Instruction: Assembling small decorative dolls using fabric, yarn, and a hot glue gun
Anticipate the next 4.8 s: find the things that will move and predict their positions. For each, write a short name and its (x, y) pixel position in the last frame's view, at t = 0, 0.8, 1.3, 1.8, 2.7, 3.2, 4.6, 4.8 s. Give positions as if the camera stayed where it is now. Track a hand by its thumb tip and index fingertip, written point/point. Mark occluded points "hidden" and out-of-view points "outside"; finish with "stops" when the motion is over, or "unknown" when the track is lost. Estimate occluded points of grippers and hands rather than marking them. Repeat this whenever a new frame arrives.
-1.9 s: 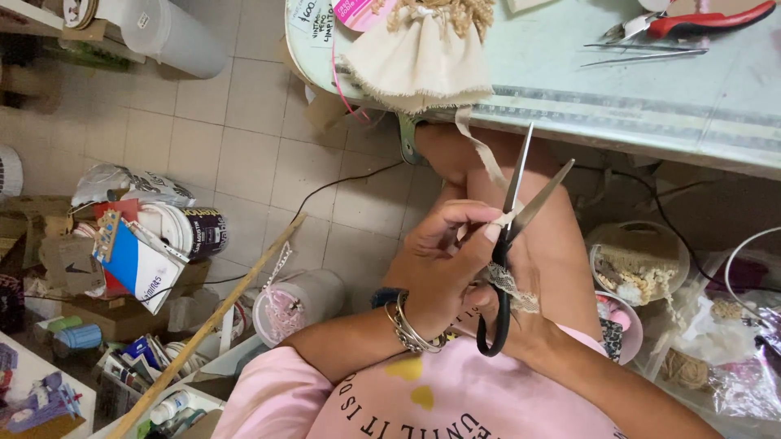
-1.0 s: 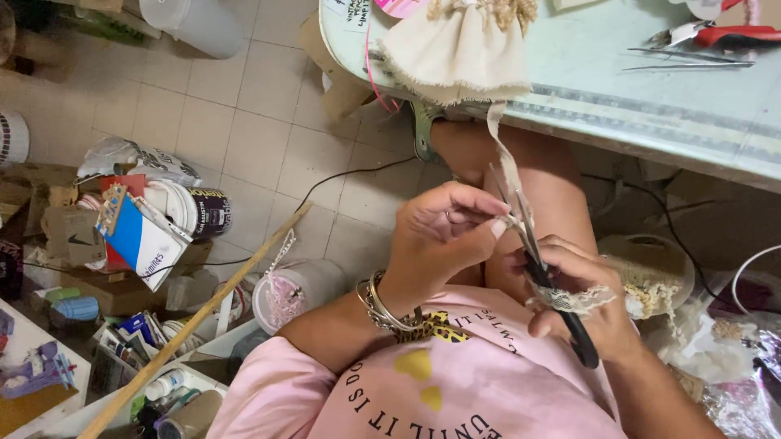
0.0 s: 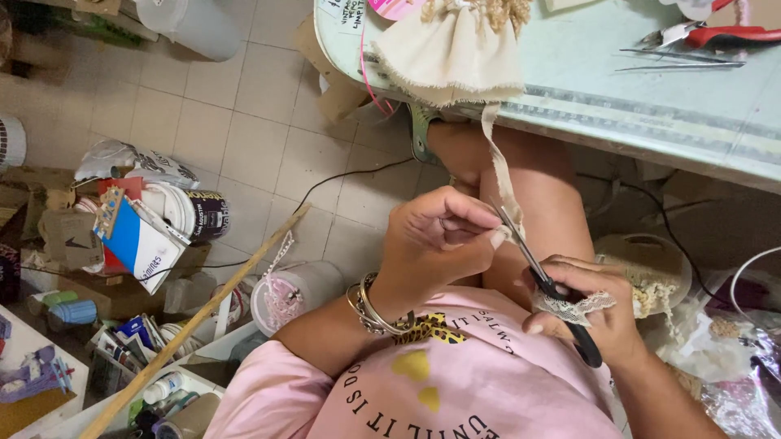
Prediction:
black-handled scissors: (545, 280) (538, 293) (619, 196) (719, 94) (723, 111) stops
small cream fabric bow: (503, 233) (510, 236) (518, 232) (539, 237) (656, 224) (652, 233) (644, 233) (640, 232)
left hand: (492, 250)/(488, 228) (498, 250)/(495, 231) (516, 239)/(513, 222) (532, 237)/(534, 222) (647, 223)/(642, 211) (638, 246)/(641, 225) (635, 248)/(663, 210) (632, 245)/(653, 212)
right hand: (522, 337)/(526, 282) (512, 342)/(518, 294) (624, 237)/(680, 195) (737, 159)/(764, 119) (666, 231)/(686, 223) (676, 237)/(671, 231) (647, 250)/(655, 234) (637, 248)/(653, 236)

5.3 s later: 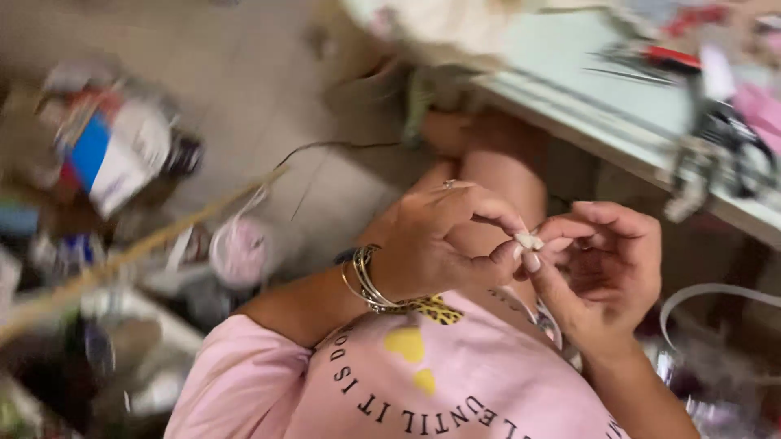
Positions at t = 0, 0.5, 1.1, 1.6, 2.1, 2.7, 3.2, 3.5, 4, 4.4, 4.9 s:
small cream fabric bow: (527, 243) outside outside hidden hidden hidden (328, 435) outside outside outside outside
yellow hot glue gun: hidden hidden outside outside outside (622, 405) outside outside outside outside outside
left hand: (510, 248)/(508, 226) outside outside outside outside outside outside outside (321, 432)/outside (323, 429)/outside (322, 428)/outside
right hand: (531, 261)/(584, 211) (65, 409)/outside outside outside outside (538, 413)/(548, 330) outside outside/(453, 438) outside outside/(441, 425) outside/(446, 425)

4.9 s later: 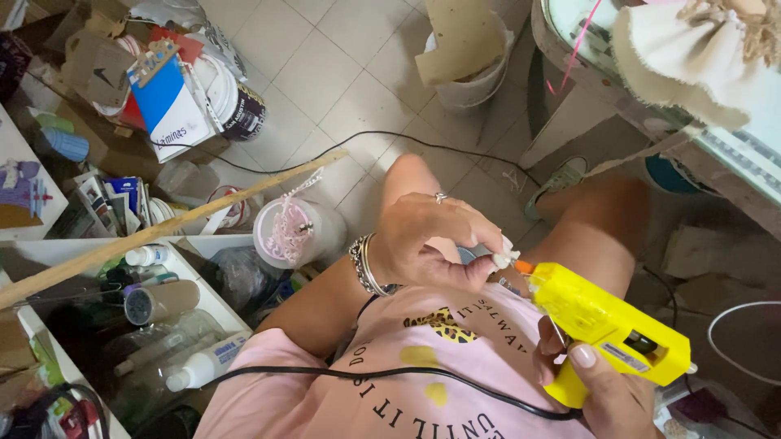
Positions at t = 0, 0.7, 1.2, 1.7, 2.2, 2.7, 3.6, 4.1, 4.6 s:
small cream fabric bow: (505, 256) (501, 260) (366, 200) (541, 284) (498, 299) (458, 312) (362, 316) (427, 384) (426, 401)
yellow hot glue gun: (604, 326) (605, 320) (530, 232) (200, 335) outside outside hidden hidden hidden
left hand: (492, 260)/(476, 235) (487, 268)/(457, 235) (369, 204)/(349, 186) (251, 333)/(229, 330) (230, 427)/(210, 435) (303, 343)/(277, 342) (352, 320)/(335, 321) (418, 397)/(387, 369) (416, 418)/(383, 388)
right hand: (579, 353)/(565, 313) (582, 347)/(563, 310) (464, 318)/(474, 268) (270, 347)/(212, 321) outside outside (638, 284)/(639, 277) unknown

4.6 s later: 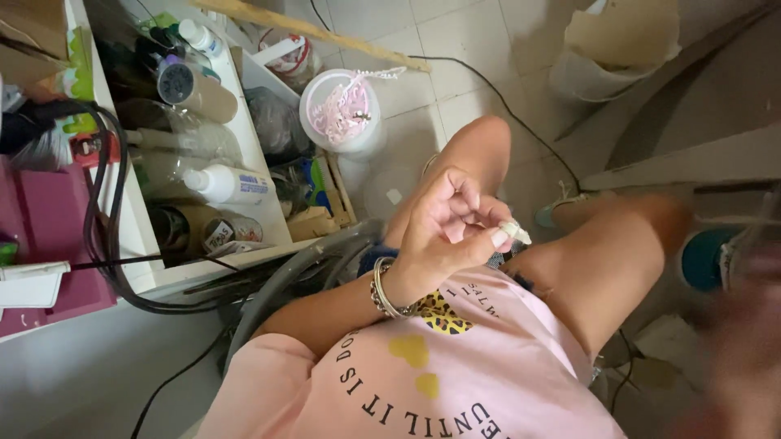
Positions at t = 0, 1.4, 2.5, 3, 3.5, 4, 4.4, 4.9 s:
small cream fabric bow: (514, 232) (531, 236) (542, 267) (536, 243) (537, 245) stops
metal tweezers: hidden (552, 244) (560, 268) (564, 265) (553, 255) (557, 254) (562, 260) (558, 263)
left hand: (495, 242)/(471, 206) (514, 247)/(485, 217) (523, 276)/(548, 224) (522, 252)/(520, 201) (522, 259)/(516, 203) (523, 260)/(518, 202) (520, 258)/(514, 207) (525, 263)/(514, 212)
right hand: (677, 277)/(707, 259) (545, 259)/(551, 246) (580, 265)/(562, 269) (568, 275)/(576, 261) (562, 267)/(561, 256) (557, 259)/(562, 251) (568, 269)/(561, 259) (562, 267)/(553, 261)

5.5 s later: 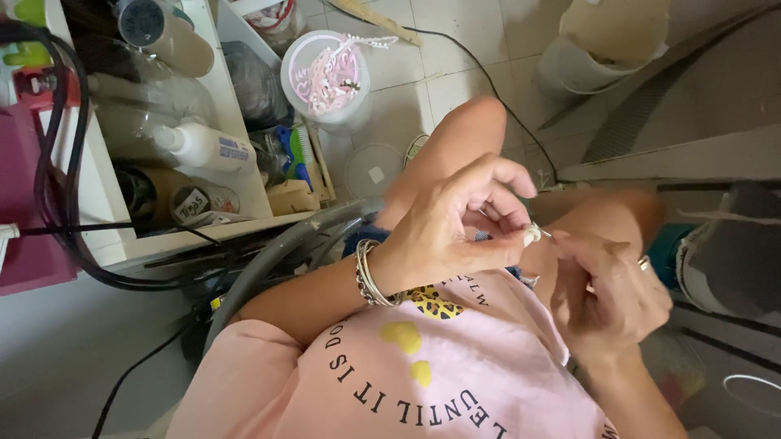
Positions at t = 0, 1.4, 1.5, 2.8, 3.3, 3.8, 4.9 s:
small cream fabric bow: (533, 232) (543, 239) (546, 240) (540, 267) (518, 262) (479, 231) outside
metal tweezers: (549, 234) (594, 253) (596, 255) (585, 276) (574, 271) (528, 222) hidden
left hand: (521, 252)/(525, 198) (529, 252)/(520, 191) (531, 254)/(525, 188) (532, 256)/(537, 261) (508, 251)/(508, 250) (445, 245)/(441, 241) outside
right hand: (574, 242)/(563, 236) (551, 251)/(561, 242) (554, 251)/(565, 242) (533, 274)/(549, 255) (535, 262)/(542, 253) (482, 234)/(483, 221) outside

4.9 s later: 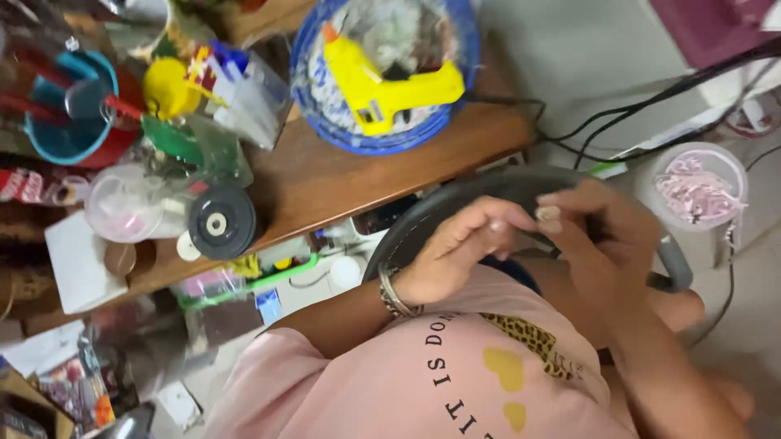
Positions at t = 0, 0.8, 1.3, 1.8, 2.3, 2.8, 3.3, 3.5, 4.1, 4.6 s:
small cream fabric bow: (548, 215) (392, 177) (391, 160) (379, 145) (383, 150) (387, 147) (388, 146) (388, 147) (372, 153) (377, 154)
yellow hot glue gun: (372, 88) (372, 88) (375, 56) (531, 155) (509, 187) (500, 183) (505, 184) (507, 184) (462, 112) (378, 88)
left hand: (498, 225)/(524, 222) (380, 180)/(397, 178) (376, 164)/(389, 156) (369, 152)/(376, 141) (372, 155)/(382, 147) (377, 152)/(387, 146) (377, 152)/(386, 144) (374, 151)/(386, 145) (364, 156)/(372, 153) (366, 158)/(376, 151)
right hand: (547, 221)/(549, 206) (409, 185)/(401, 160) (428, 77)/(405, 22) (539, 201)/(539, 152) (517, 227)/(511, 186) (508, 227)/(504, 172) (513, 227)/(513, 178) (512, 230)/(519, 169) (476, 163)/(492, 116) (424, 127)/(414, 65)

